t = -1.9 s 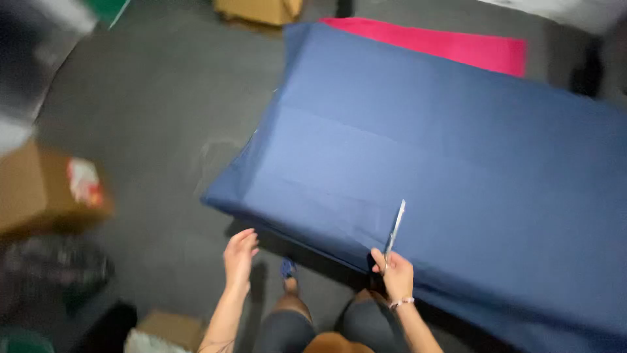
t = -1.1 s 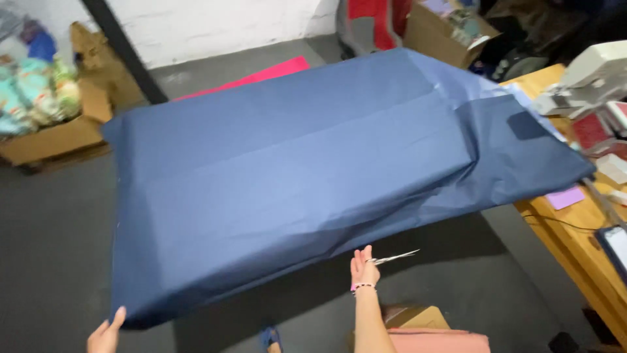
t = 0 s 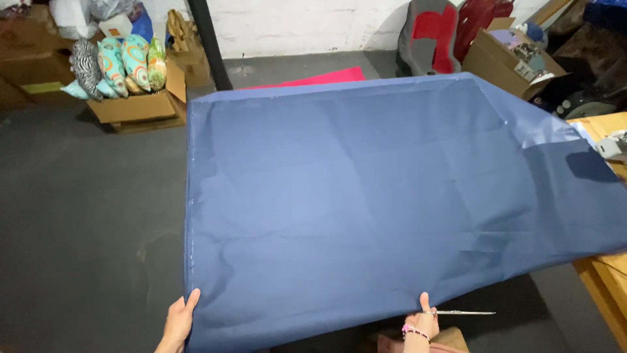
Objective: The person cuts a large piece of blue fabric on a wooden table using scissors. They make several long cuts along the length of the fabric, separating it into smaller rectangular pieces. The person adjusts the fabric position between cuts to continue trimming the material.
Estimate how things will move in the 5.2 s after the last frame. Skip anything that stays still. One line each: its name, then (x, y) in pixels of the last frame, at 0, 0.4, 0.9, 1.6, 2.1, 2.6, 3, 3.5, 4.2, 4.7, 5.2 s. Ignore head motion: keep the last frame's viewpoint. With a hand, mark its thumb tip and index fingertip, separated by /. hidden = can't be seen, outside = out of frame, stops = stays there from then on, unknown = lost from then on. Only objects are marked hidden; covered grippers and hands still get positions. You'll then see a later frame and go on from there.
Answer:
metal scissors: (451, 313) (446, 319) (265, 198) (260, 194) (260, 186) (177, 130) (161, 121) (170, 112) (170, 110) (173, 111) (175, 116)
large blue fabric: (372, 201) (379, 196) (376, 178) (357, 175) (357, 175) (357, 175) (322, 185) (318, 187) (315, 190) stops
left hand: (196, 289)/(201, 296) (208, 304)/(198, 321) (230, 320)/(218, 331) (156, 165)/(161, 168) (196, 106)/(201, 126) (205, 112)/(209, 121) (201, 112)/(196, 114) (197, 109)/(193, 112) (197, 109)/(196, 115) (198, 112)/(196, 118) (200, 115)/(196, 118)
right hand: (423, 295)/(430, 310) (431, 306)/(421, 310) (251, 213)/(268, 218) (243, 200)/(258, 216) (246, 184)/(246, 201) (160, 123)/(161, 125) (146, 114)/(143, 122) (157, 101)/(150, 117) (160, 101)/(147, 108) (161, 103)/(148, 110) (163, 108)/(152, 113)

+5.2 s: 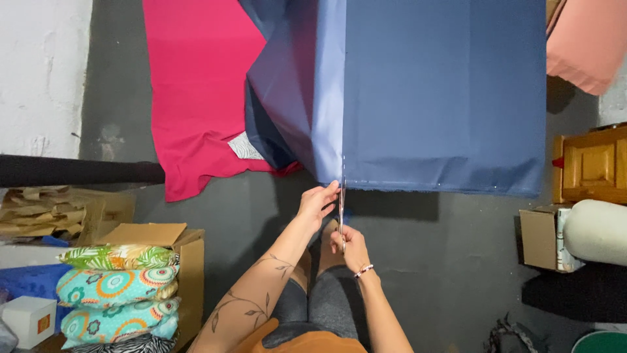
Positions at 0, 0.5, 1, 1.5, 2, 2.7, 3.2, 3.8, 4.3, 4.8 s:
metal scissors: (342, 216) (339, 199) (341, 194) (341, 186) (340, 177) (341, 157) (342, 145) (343, 131) (344, 120) (344, 107)
large blue fabric: (413, 78) (412, 75) (411, 77) (411, 72) (412, 69) (414, 63) (414, 59) (414, 50) (414, 48) (413, 43)
right hand: (326, 231)/(332, 246) (324, 211)/(335, 231) (324, 207)/(336, 227) (326, 200)/(335, 219) (327, 189)/(336, 209) (326, 172)/(337, 190) (329, 159)/(342, 177) (325, 144)/(341, 166) (328, 132)/(343, 154) (328, 117)/(342, 140)

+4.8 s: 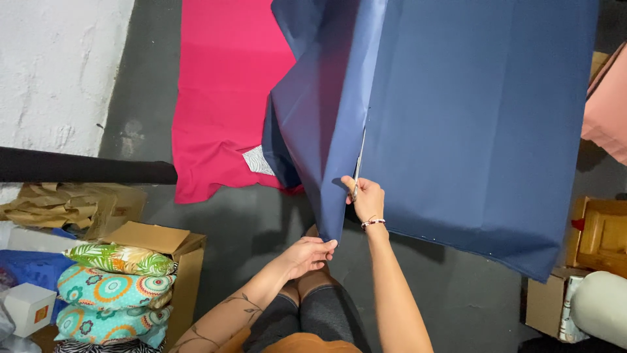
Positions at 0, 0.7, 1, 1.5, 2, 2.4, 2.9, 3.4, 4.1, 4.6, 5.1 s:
metal scissors: (358, 167) (362, 144) (364, 135) (367, 119) (368, 111) (372, 101) (371, 103) (371, 89) (374, 79) (378, 67) (378, 56)
large blue fabric: (441, 103) (441, 102) (443, 101) (443, 95) (442, 94) (447, 90) (434, 113) stops
left hand: (337, 243)/(327, 244) (338, 245)/(328, 247) (337, 244)/(330, 248) (338, 244)/(329, 251) (335, 248)/(329, 252) (336, 245)/(330, 247) (339, 96)/(332, 88) (345, 87)/(339, 83) (349, 95)/(350, 58) (350, 100)/(367, 34) (347, 92)/(368, 32)
right hand: (340, 175)/(350, 199) (345, 152)/(352, 176) (352, 141)/(356, 165) (354, 125)/(359, 149) (353, 119)/(359, 145) (357, 108)/(363, 133) (353, 109)/(361, 135) (355, 95)/(362, 123) (356, 86)/(366, 113) (360, 76)/(369, 102) (360, 64)/(368, 90)

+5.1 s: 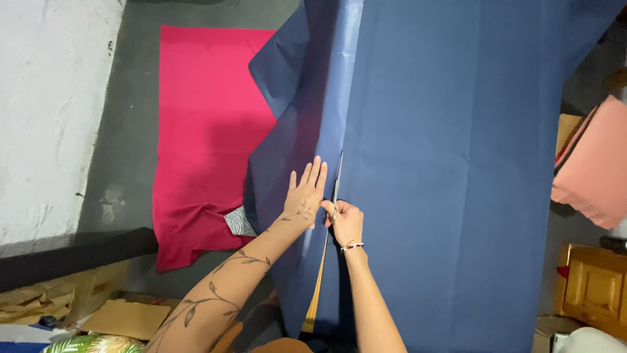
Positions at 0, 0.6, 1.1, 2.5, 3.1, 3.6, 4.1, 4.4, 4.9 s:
metal scissors: (336, 189) (339, 171) (342, 160) (347, 127) (348, 114) (351, 100) (350, 94) (351, 89) (354, 79)
left hand: (307, 222)/(325, 165) (305, 230)/(324, 165) (308, 233)/(324, 172) (307, 231)/(325, 165) (307, 229)/(325, 165) (305, 226)/(325, 165) (334, 173)/(325, 165) (325, 120)/(328, 88) (322, 82)/(340, 44)
right hand: (318, 199)/(328, 222) (321, 181)/(330, 204) (325, 168)/(332, 191) (330, 136)/(339, 162) (333, 122)/(340, 149) (339, 106)/(344, 131) (335, 97)/(340, 123) (335, 94)/(342, 121) (338, 87)/(346, 112)

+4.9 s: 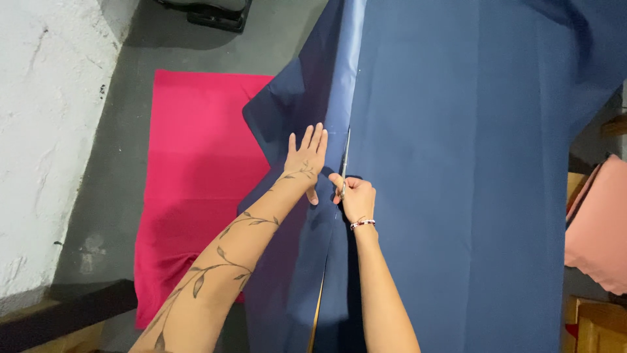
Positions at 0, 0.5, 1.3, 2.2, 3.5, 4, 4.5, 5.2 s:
metal scissors: (345, 165) (346, 153) (348, 138) (351, 128) (353, 107) (354, 100) (354, 94) (355, 80)
left hand: (309, 170)/(329, 131) (311, 166)/(329, 130) (321, 155)/(325, 132) stops
right hand: (327, 174)/(336, 199) (329, 160)/(337, 187) (333, 144)/(340, 171) (334, 132)/(341, 160) (338, 110)/(342, 140) (339, 103)/(344, 132) (339, 94)/(345, 124) (342, 80)/(346, 110)

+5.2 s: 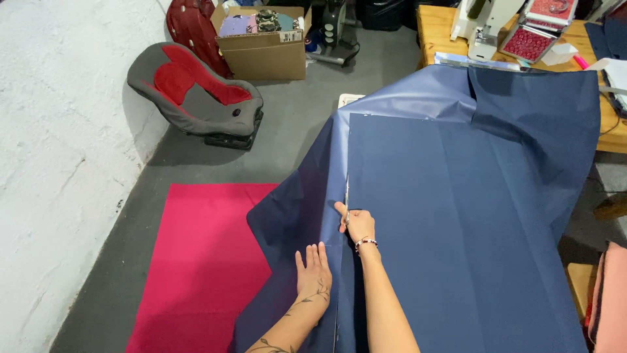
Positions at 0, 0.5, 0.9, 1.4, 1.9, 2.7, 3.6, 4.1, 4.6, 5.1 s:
metal scissors: (347, 203) (354, 214) outside outside outside outside outside outside outside (384, 301)
large blue fabric: (419, 250) (419, 250) (416, 313) outside outside outside outside outside outside (434, 352)
left hand: (321, 266)/(320, 244) (318, 266)/(321, 242) (320, 318)/(310, 270) (312, 324)/(312, 301) outside outside outside outside outside outside
right hand: (336, 203)/(342, 228) (340, 217)/(347, 242) outside outside outside outside outside outside outside (371, 317)/(394, 312)

